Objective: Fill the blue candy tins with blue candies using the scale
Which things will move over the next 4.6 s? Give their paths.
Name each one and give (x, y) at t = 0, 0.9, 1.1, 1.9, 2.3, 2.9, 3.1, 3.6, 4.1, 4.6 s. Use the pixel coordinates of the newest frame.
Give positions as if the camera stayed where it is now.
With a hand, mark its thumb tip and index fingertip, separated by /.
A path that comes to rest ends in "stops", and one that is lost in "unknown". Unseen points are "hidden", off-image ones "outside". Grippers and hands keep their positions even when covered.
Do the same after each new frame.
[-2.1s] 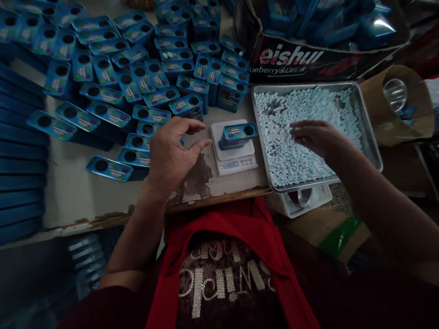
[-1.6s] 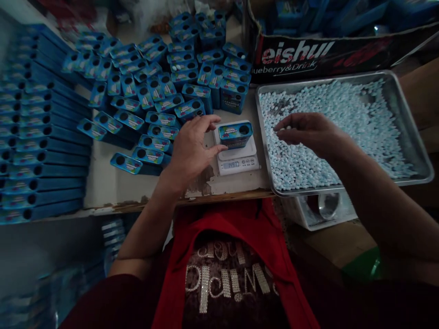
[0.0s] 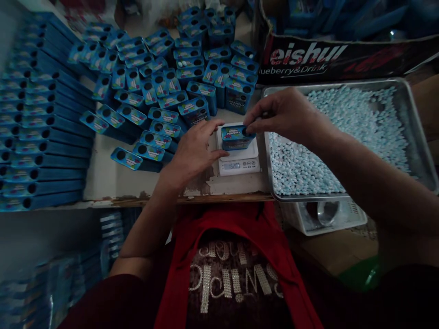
blue candy tin: (237, 137) (237, 137) (237, 137) (271, 132) (265, 136) (259, 136) (261, 132) outside (21, 27) hidden
left hand: (227, 152)/(225, 125) (228, 145)/(229, 118) (226, 146)/(229, 118) (263, 128)/(278, 122) (254, 134)/(271, 126) (251, 133)/(266, 125) (255, 132)/(264, 123) outside (29, 21)/(13, 21) (72, 66)/(68, 61)
right hand: (238, 133)/(246, 125) (292, 162)/(288, 150) (289, 164)/(286, 153) (292, 124)/(282, 130) (282, 132)/(282, 129) (267, 135)/(269, 131) (271, 131)/(273, 126) (253, 130)/(252, 129) (234, 126)/(231, 124) (230, 132)/(228, 132)

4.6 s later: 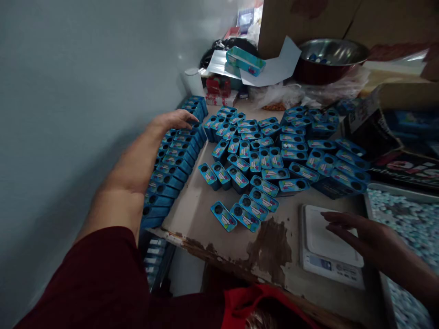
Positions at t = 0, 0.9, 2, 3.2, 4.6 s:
blue candy tin: hidden (214, 90) (352, 243) outside (363, 249)
left hand: (201, 127)/(198, 123) (216, 95)/(202, 64) (294, 242)/(304, 229) (434, 288)/outside (335, 246)/(317, 208)
right hand: (330, 225)/(320, 220) (384, 260)/(368, 248) (374, 278)/(368, 269) outside (425, 243)/(435, 248)

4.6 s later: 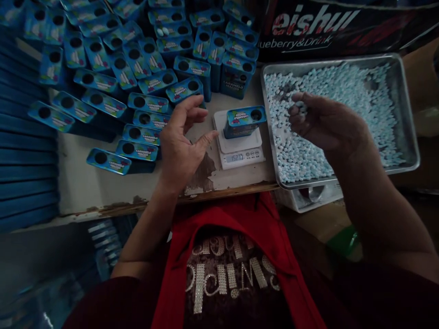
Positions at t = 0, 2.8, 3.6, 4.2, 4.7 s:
blue candy tin: hidden outside (245, 120) stops
left hand: (222, 131)/(203, 100) outside (215, 130)/(209, 92) (227, 125)/(217, 89) (239, 141)/(212, 96)
right hand: (294, 101)/(296, 98) (274, 105)/(280, 100) (271, 60)/(277, 64) (282, 167)/(277, 143) (283, 153)/(282, 152)

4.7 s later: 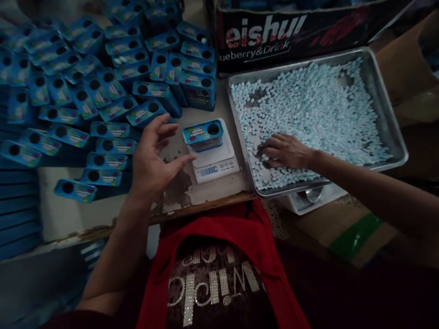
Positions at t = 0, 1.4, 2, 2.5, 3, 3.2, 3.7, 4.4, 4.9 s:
blue candy tin: (203, 136) (226, 126) (202, 138) (204, 136) (202, 137) (202, 137) (202, 137) (202, 137) (206, 134)
left hand: (202, 156)/(172, 115) (235, 136)/(229, 116) (190, 125)/(180, 110) (208, 133)/(202, 123) (208, 118)/(199, 117) (180, 125)/(173, 124) (181, 134)/(172, 127) (199, 138)/(183, 122) (207, 145)/(196, 124)
right hand: (263, 159)/(264, 157) (304, 114)/(309, 121) (248, 112)/(257, 112) (248, 113)/(255, 118) (221, 129)/(218, 129) (212, 132)/(212, 132) (223, 128)/(212, 129) (226, 127)/(218, 123) (207, 126)/(209, 124)

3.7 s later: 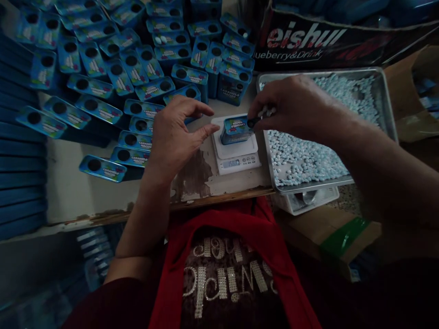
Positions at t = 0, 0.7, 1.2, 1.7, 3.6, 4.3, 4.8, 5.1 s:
blue candy tin: hidden hidden hidden hidden (239, 132) (296, 123) (304, 127) (261, 120)
left hand: (224, 123)/(213, 116) (246, 129)/(224, 112) (239, 137)/(233, 116) (233, 128)/(234, 110) (170, 148)/(138, 109) (283, 134)/(301, 114) (295, 136)/(309, 121) (264, 133)/(269, 110)
right hand: (257, 123)/(249, 123) (263, 122)/(259, 117) (248, 119)/(250, 118) (252, 95)/(257, 94) (279, 145)/(280, 139) (395, 73)/(360, 98) (390, 75)/(355, 99) (333, 110)/(335, 120)

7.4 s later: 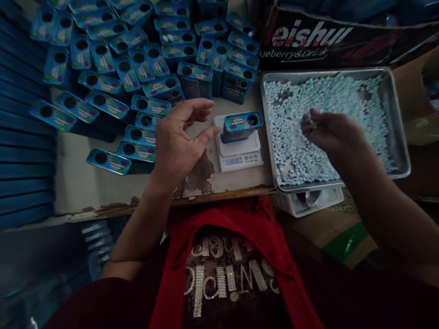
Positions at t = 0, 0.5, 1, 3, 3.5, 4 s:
blue candy tin: (241, 126) (242, 125) (265, 126) hidden hidden hidden
blue candy tin: outside outside outside outside outside (222, 85)
left hand: (230, 128)/(215, 106) (241, 140)/(239, 101) (254, 129)/(265, 119) outside outside (220, 91)/(212, 63)
right hand: (302, 113)/(314, 109) (273, 100)/(277, 106) (290, 118)/(284, 119) unknown

